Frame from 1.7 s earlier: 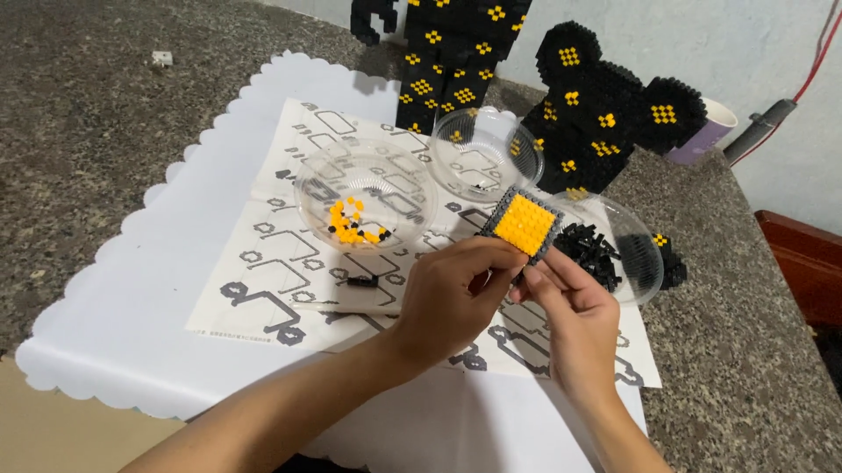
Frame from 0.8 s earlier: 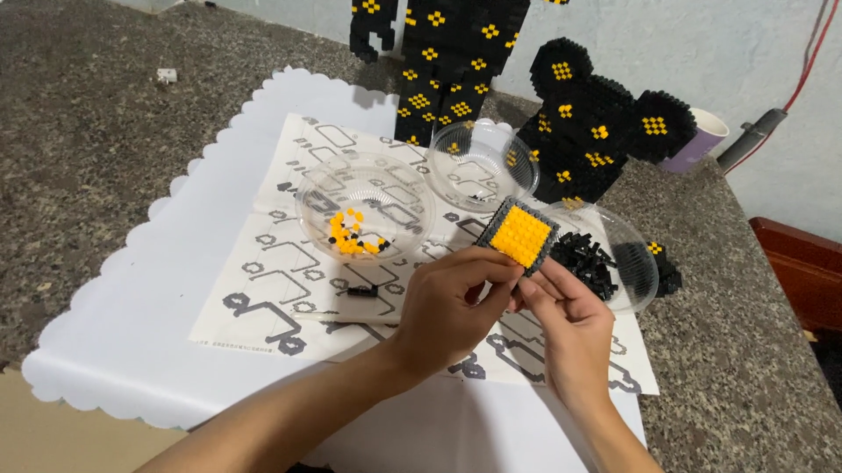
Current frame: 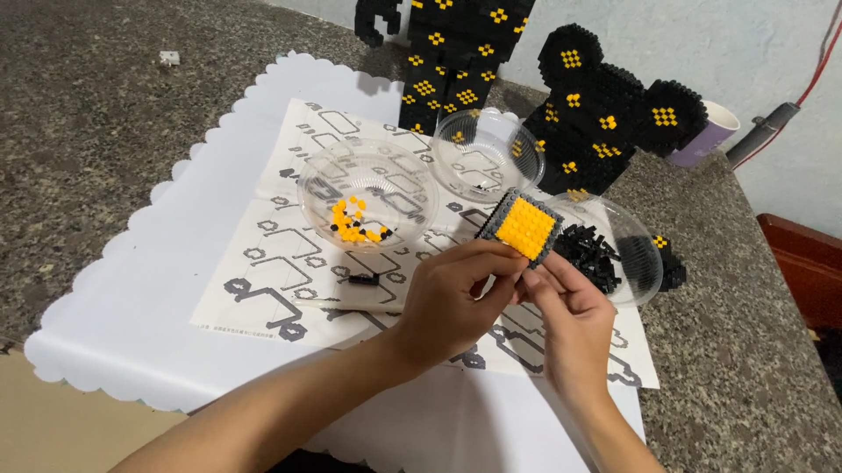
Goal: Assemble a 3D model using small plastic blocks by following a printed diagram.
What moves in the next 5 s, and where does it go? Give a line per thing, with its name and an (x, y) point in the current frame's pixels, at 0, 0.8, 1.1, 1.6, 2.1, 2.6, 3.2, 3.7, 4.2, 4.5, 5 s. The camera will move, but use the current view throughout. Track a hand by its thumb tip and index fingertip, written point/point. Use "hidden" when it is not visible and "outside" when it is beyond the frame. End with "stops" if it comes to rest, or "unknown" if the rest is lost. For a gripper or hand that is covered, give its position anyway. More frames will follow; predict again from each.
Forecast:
black and yellow block model: (522, 231) (517, 242) (534, 251) (516, 249) (518, 249) (522, 248) (515, 246) (511, 249) (525, 247) stops
left hand: (514, 273)/(523, 266) (508, 258)/(511, 250) (378, 216)/(388, 228) (352, 230)/(380, 238) (355, 229)/(382, 231) (368, 238)/(383, 239) (385, 205)/(406, 194) (459, 212)/(476, 215) (507, 273)/(518, 266) (510, 282)/(523, 275) (507, 273)/(521, 264)
right hand: (529, 276)/(524, 248) (536, 276)/(521, 248) (550, 268)/(546, 270) (520, 287)/(521, 251) (523, 293)/(522, 259) (529, 293)/(529, 259) (523, 296)/(522, 255) (517, 301)/(511, 257) (524, 291)/(517, 250) (527, 291)/(521, 254) (529, 287)/(520, 241)

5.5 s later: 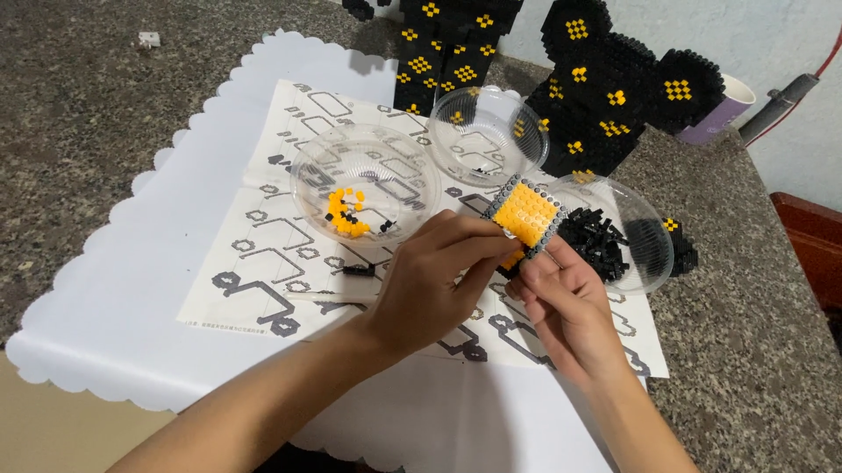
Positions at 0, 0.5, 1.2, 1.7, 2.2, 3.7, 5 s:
right hand: (526, 270)/(520, 228) (525, 271)/(526, 232) (528, 271)/(527, 222) (527, 271)/(528, 225) (527, 270)/(529, 225) (527, 271)/(531, 226) (522, 272)/(537, 245)

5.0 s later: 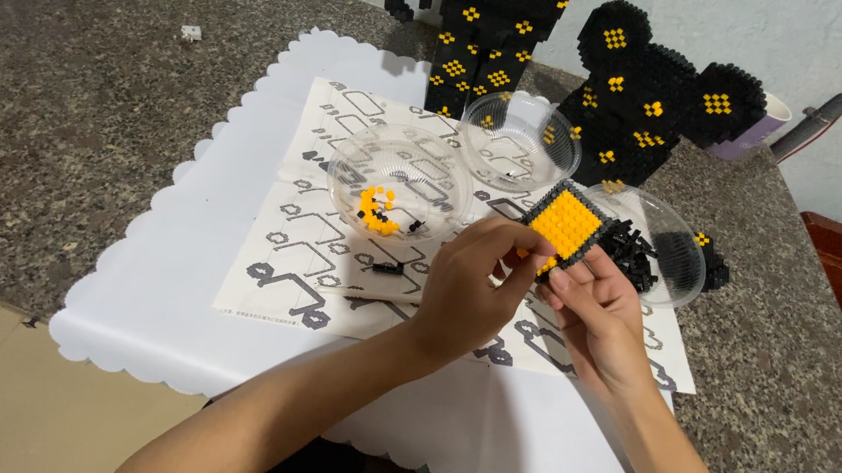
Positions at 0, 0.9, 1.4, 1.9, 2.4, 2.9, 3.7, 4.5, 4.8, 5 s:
black and yellow block model: (562, 227) (566, 230) (564, 231) (562, 232) (569, 235) (569, 228) (574, 221) (501, 303) (515, 316) (515, 311)
left hand: (542, 253)/(541, 255) (547, 255)/(545, 255) (545, 255)/(544, 256) (543, 249)/(553, 232) (555, 266)/(569, 220) (550, 270)/(571, 248) (551, 267)/(561, 249) (496, 351)/(488, 297) (491, 334)/(500, 299) (472, 317)/(491, 285)
right hand: (555, 279)/(572, 253) (556, 281)/(568, 251) (556, 281)/(567, 251) (568, 267)/(558, 243) (584, 263)/(600, 279) (577, 264)/(559, 236) (587, 266)/(566, 222) (508, 329)/(550, 319) (504, 356)/(518, 267) (503, 346)/(516, 268)

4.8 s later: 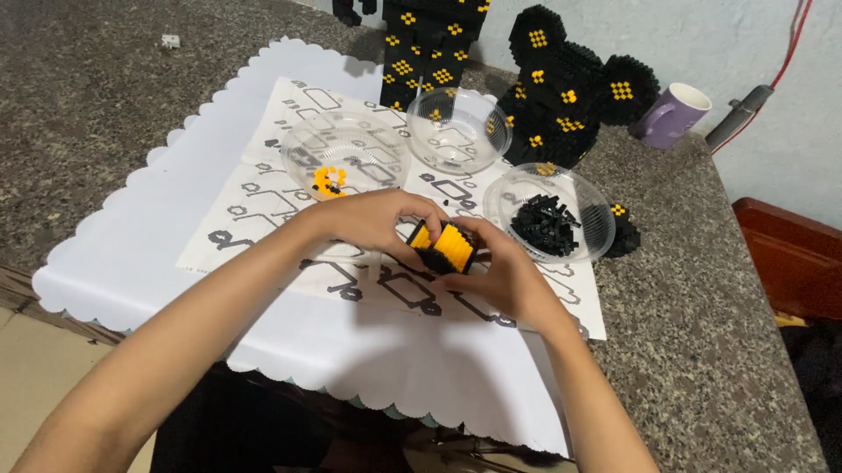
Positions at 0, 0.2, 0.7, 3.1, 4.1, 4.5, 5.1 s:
black and yellow block model: (442, 247) (443, 244) (441, 243) (428, 267) (459, 215) (471, 195) (479, 203)
left hand: (426, 267)/(435, 241) (409, 250)/(426, 228) (372, 250)/(379, 251) (375, 277)/(387, 269) (454, 254)/(448, 192) (471, 241)/(436, 193) (477, 251)/(444, 205)
right hand: (436, 283)/(451, 216) (438, 279)/(452, 219) (446, 275)/(458, 217) (597, 388)/(585, 312) (464, 250)/(527, 190) (495, 248)/(500, 213) (500, 238)/(492, 205)

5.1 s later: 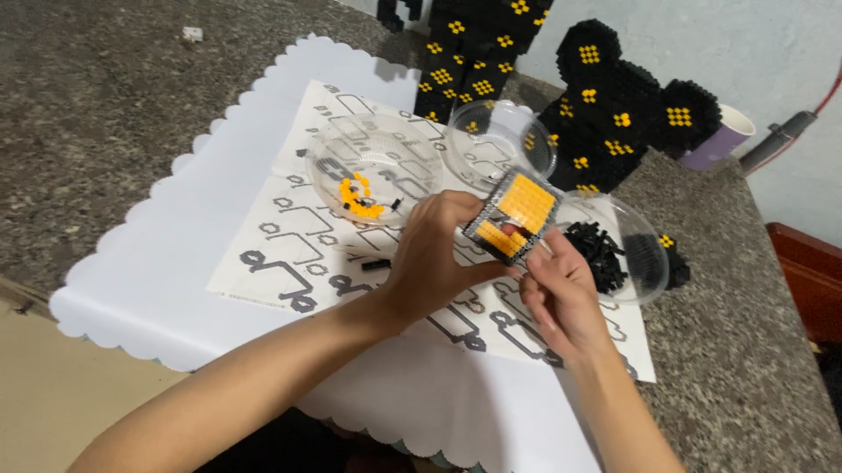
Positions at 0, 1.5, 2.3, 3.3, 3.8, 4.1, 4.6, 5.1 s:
black and yellow block model: (513, 217) (524, 226) (514, 230) (516, 232) (516, 233) (519, 232) stops
left hand: (512, 272)/(476, 220) (407, 188)/(411, 185) (505, 249)/(516, 245) (502, 249)/(513, 242) (501, 253)/(514, 242) (499, 254)/(510, 240) (503, 257)/(516, 242) (492, 256)/(518, 245)
right hand: (533, 255)/(524, 217) (546, 261)/(538, 225) (525, 270)/(525, 231) (524, 268)/(522, 229) (528, 272)/(525, 235) (528, 269)/(525, 231) (531, 269)/(530, 231) (532, 272)/(531, 234)

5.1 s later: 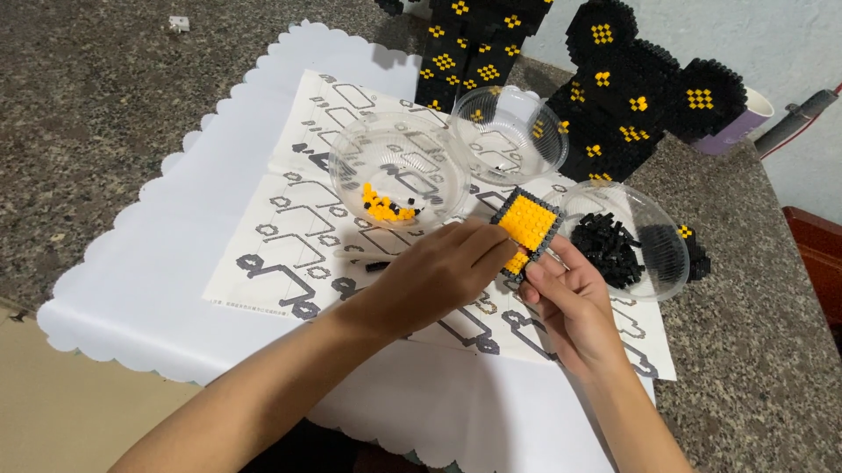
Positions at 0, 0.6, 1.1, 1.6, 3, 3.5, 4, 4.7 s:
left hand: (489, 257)/(516, 246) (492, 258)/(517, 250) (509, 250)/(517, 239) (501, 253)/(519, 249) (514, 240)/(495, 192) (514, 248)/(511, 202) (518, 254)/(518, 206) (514, 246)/(512, 197)
right hand: (532, 273)/(531, 231) (529, 270)/(529, 230) (543, 262)/(535, 230) (536, 265)/(529, 231) (546, 259)/(531, 234) (546, 258)/(536, 227) (539, 257)/(538, 229) (537, 271)/(537, 222)

